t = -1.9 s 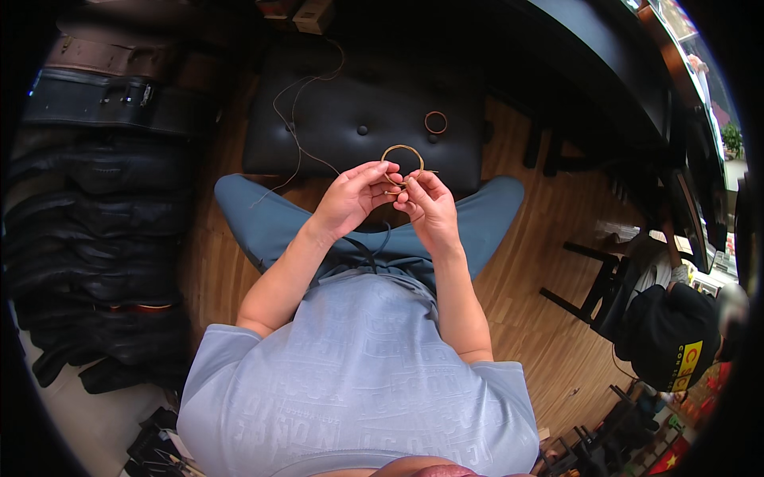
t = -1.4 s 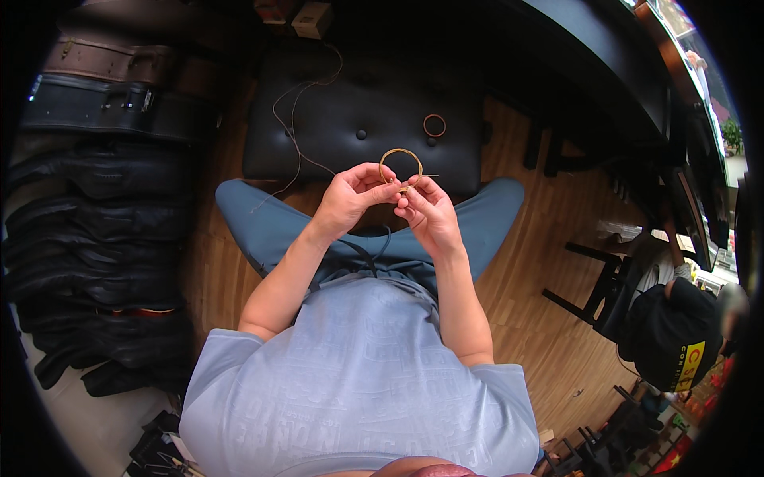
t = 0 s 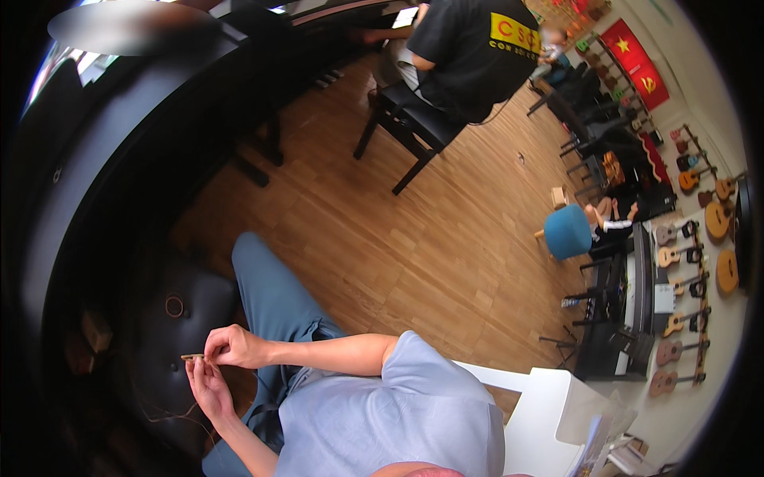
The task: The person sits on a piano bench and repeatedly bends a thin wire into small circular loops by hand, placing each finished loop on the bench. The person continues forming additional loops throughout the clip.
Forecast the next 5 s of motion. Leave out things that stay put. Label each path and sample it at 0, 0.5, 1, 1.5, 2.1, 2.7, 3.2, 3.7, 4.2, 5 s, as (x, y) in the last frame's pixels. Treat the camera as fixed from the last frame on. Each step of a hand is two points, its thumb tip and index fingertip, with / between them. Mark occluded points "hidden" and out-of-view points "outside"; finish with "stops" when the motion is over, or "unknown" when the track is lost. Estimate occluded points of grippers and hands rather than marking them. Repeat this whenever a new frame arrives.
coiled bronze guitar string: (195, 357) (194, 345) (204, 327) (204, 337) (212, 325) (197, 316) (215, 337) (153, 322) stops
thin copper guitar string: (181, 416) (181, 416) (181, 416) (181, 416) (181, 416) (181, 416) (181, 416) (181, 416) (181, 416) (163, 389)
left hand: (196, 364)/(191, 356) (190, 352)/(193, 341) (203, 345)/(200, 332) (205, 349)/(202, 338) (210, 354)/(207, 344) (202, 350)/(199, 343) (208, 353)/(211, 346) (148, 332)/(152, 331) (142, 394)/(139, 398) (143, 385)/(145, 383)
right hand: (213, 363)/(211, 360) (214, 356)/(213, 352) (216, 345)/(216, 340) (218, 343)/(219, 338) (219, 330)/(218, 327) (208, 316)/(205, 314) (222, 337)/(219, 332) (229, 322)/(227, 318) (229, 319)/(228, 315) (201, 394)/(197, 388)

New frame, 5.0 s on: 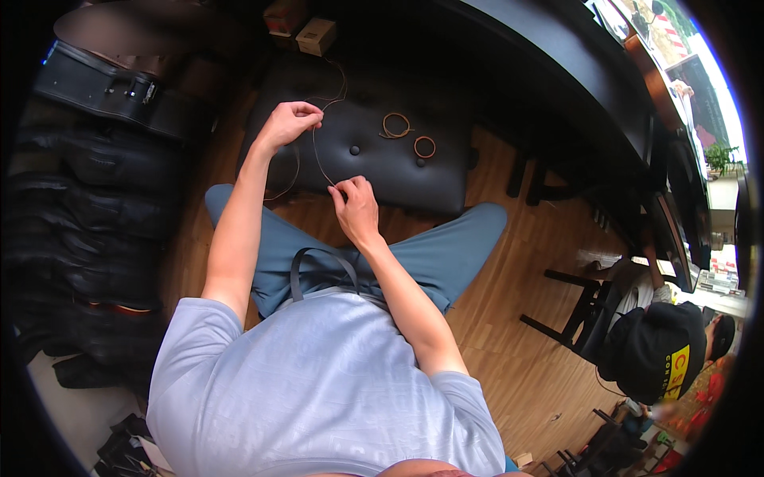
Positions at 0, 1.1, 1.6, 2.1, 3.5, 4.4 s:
thin copper guitar string: (314, 136) (368, 133) (332, 115) (412, 221) (421, 269) (401, 259)
left hand: (323, 115)/(322, 116) (334, 0)/(349, 3) outside (426, 232)/(424, 235) (437, 264)/(425, 270) (423, 258)/(424, 260)
right hand: (334, 191)/(340, 186) (412, 260)/(404, 258) (411, 243)/(412, 233) (441, 238)/(434, 223) (468, 308)/(444, 325) (454, 289)/(429, 305)

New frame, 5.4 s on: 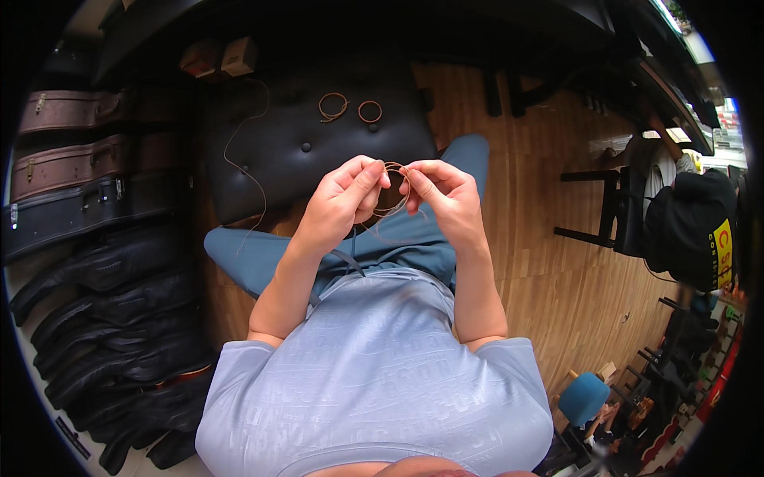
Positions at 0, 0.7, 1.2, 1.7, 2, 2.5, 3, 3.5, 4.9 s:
thin copper guitar string: (390, 188) (375, 193) (378, 193) (380, 191) (377, 186) (385, 186) (366, 176) (384, 184) (374, 171)
left hand: (372, 164)/(384, 183) (366, 166)/(375, 178) (362, 166)/(374, 181) (359, 167)/(372, 180) (356, 164)/(368, 175) (366, 167)/(379, 180) (352, 161)/(360, 166) (366, 167)/(378, 175) (347, 164)/(365, 163)
right hand: (412, 174)/(402, 171) (394, 184)/(392, 175) (395, 184)/(391, 176) (392, 210)/(384, 185) (395, 203)/(387, 177) (394, 182)/(390, 170) (406, 182)/(397, 181) (396, 188)/(389, 173) (430, 175)/(417, 179)

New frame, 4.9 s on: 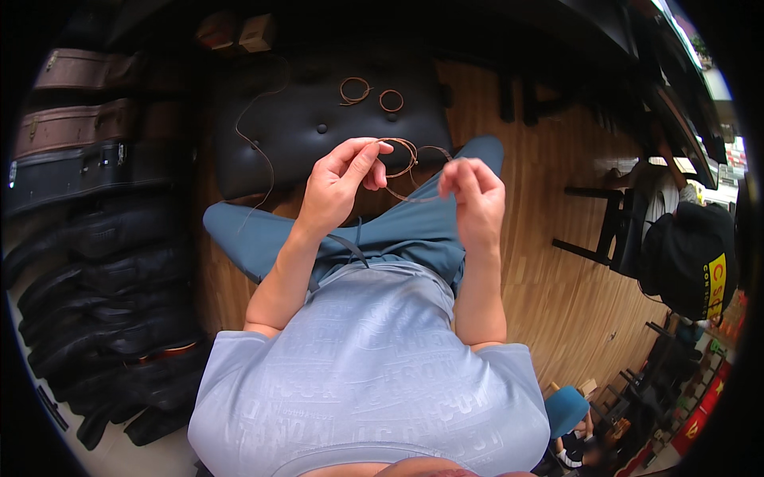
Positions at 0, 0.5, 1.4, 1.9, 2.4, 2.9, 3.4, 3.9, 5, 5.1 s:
thin copper guitar string: (398, 159) (394, 160) (384, 149) (391, 161) (403, 171) (412, 167) (403, 164) (396, 163) (430, 184) (428, 183)
left hand: (371, 148)/(388, 150) (370, 147)/(385, 151) (355, 139)/(375, 145) (369, 141)/(386, 153) (387, 150)/(401, 162) (397, 149)/(408, 158) (393, 148)/(401, 158) (385, 148)/(395, 157) (423, 167)/(426, 171) (424, 167)/(426, 170)
right hand: (452, 169)/(439, 172) (473, 159)/(455, 152) (552, 169)/(540, 154) (458, 158)/(440, 159) (440, 158)/(423, 166) (417, 186)/(416, 143) (423, 168)/(415, 164) (576, 144)/(562, 124) (563, 153)/(551, 136) (570, 155)/(558, 138)

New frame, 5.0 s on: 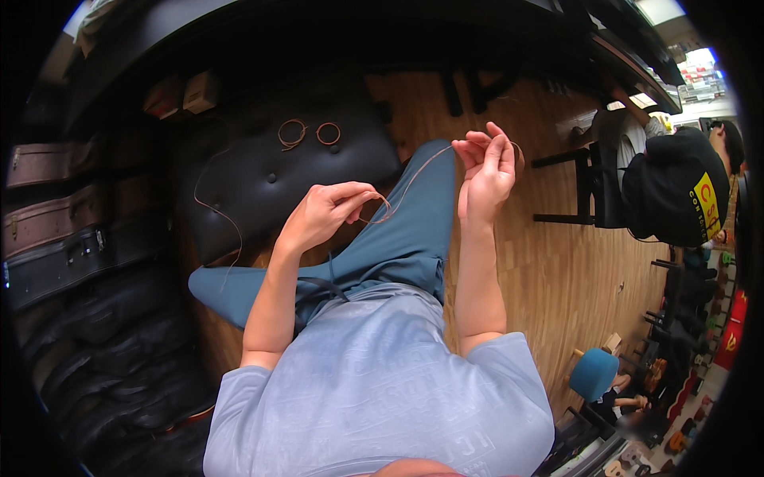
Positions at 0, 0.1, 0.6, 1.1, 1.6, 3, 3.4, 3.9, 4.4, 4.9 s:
left hand: (367, 193)/(372, 195) (367, 193)/(372, 194) (377, 194)/(381, 188) (376, 187)/(381, 179) (357, 192)/(362, 204) (348, 199)/(356, 209) (353, 201)/(361, 207) (358, 207)/(362, 204) (359, 206)/(363, 199) (351, 201)/(361, 205)
right hand: (503, 137)/(486, 124) (511, 136)/(495, 123) (431, 162)/(422, 164) (393, 175)/(388, 169) (372, 203)/(367, 190) (380, 173)/(395, 129) (376, 205)/(376, 184) stops

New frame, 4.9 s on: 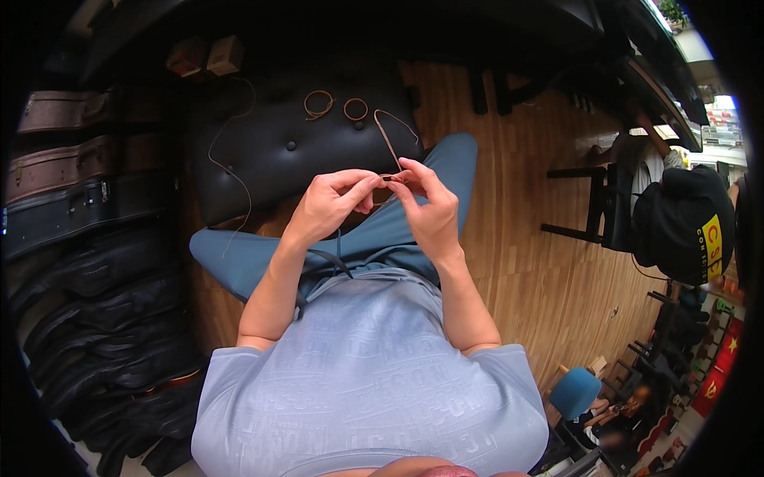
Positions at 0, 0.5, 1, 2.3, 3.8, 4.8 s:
thin copper guitar string: (384, 184) (387, 186) (400, 178) (425, 181) (438, 179) (459, 169)
left hand: (373, 178)/(382, 184) (373, 170)/(382, 175) (389, 172)/(397, 174) (414, 169)/(418, 151) (417, 186)/(433, 151) (366, 149)/(388, 153)
right hand: (397, 182)/(402, 160) (411, 193)/(398, 180) (418, 182)/(415, 170) (443, 193)/(440, 187) (459, 183)/(453, 179) (474, 174)/(468, 172)

